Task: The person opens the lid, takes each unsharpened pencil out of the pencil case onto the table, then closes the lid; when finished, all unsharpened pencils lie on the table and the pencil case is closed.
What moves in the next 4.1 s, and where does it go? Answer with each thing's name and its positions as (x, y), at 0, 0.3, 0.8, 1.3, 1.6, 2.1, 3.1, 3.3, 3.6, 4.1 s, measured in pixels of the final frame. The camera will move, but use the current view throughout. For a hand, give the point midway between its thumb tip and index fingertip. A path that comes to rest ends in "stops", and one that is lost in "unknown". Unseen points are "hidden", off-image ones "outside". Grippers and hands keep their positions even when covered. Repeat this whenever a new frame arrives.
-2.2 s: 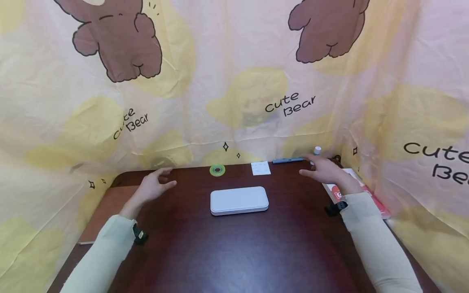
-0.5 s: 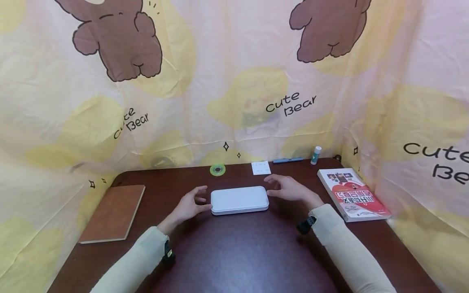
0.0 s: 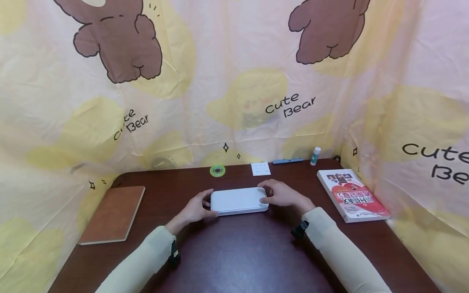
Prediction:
right hand: (263, 194) (259, 197) (257, 200) (254, 200) stops

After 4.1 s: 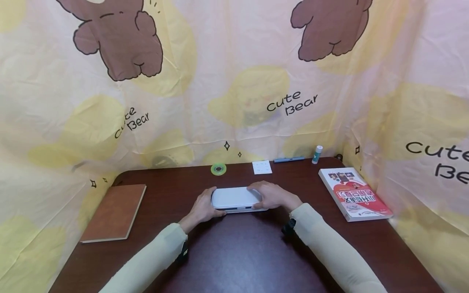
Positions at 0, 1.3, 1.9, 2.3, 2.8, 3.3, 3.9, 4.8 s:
right hand: (254, 198) (256, 185) (262, 182) (271, 183) (271, 190) (260, 195) (259, 199) (261, 195)

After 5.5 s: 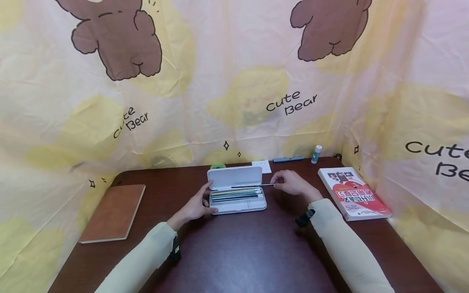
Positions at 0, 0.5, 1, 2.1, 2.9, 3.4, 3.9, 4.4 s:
dark green pencil: (255, 186) (274, 181) (286, 185) (288, 190) stops
right hand: (277, 185) (296, 181) (306, 184) (304, 187) (282, 185) (262, 194) (257, 198) (257, 199)

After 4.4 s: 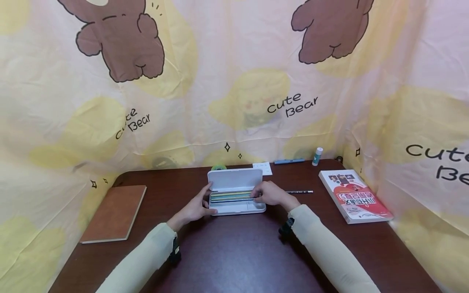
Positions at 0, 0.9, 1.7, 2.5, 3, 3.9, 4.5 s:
black pencil with white eraser: hidden (236, 197) (241, 192) (271, 187) (286, 187) (288, 194) (288, 195)
right hand: (257, 200) (257, 200) (263, 194) (293, 187) (307, 189) stops

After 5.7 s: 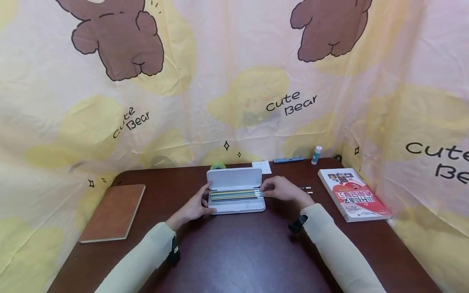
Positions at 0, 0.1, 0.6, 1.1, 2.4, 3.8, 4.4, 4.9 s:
dark blue pencil: hidden hidden (235, 199) (235, 199) (244, 192) (287, 191) (288, 195) (288, 198)
right hand: (266, 194) (263, 195) (257, 200) (257, 201) (266, 191) (310, 190) (309, 195) (306, 193)

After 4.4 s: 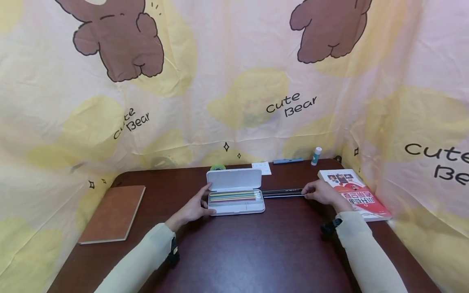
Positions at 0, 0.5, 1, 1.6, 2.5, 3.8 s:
right hand: (308, 196) (306, 194) (294, 189) (273, 191) (256, 200) (256, 201)

